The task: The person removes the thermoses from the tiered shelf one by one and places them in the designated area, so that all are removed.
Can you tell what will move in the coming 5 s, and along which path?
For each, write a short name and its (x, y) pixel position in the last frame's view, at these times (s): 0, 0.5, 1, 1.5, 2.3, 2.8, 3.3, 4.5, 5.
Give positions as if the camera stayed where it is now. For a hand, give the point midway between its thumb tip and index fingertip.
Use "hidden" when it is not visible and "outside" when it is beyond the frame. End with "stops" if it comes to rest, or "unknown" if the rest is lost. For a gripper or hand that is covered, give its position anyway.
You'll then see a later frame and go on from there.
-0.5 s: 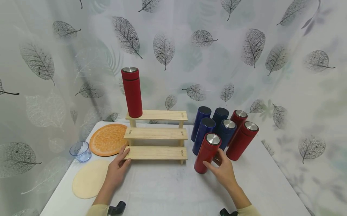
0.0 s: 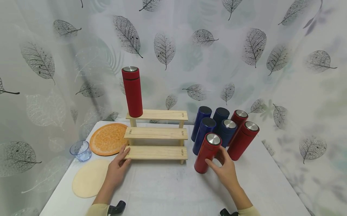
right hand: (212, 151) (220, 139) (214, 127) (195, 116) (165, 109) (155, 101) (148, 95) (136, 92) (136, 94)

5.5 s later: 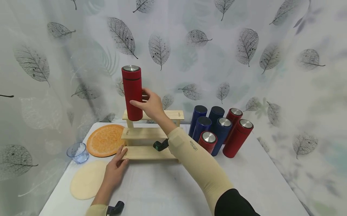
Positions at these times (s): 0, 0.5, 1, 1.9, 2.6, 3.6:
red thermos with silver lid: (133, 94) (144, 99) (156, 114) (176, 134) (204, 147) (230, 149)
right hand: (135, 95) (145, 102) (157, 116) (179, 138) (206, 151) (231, 151)

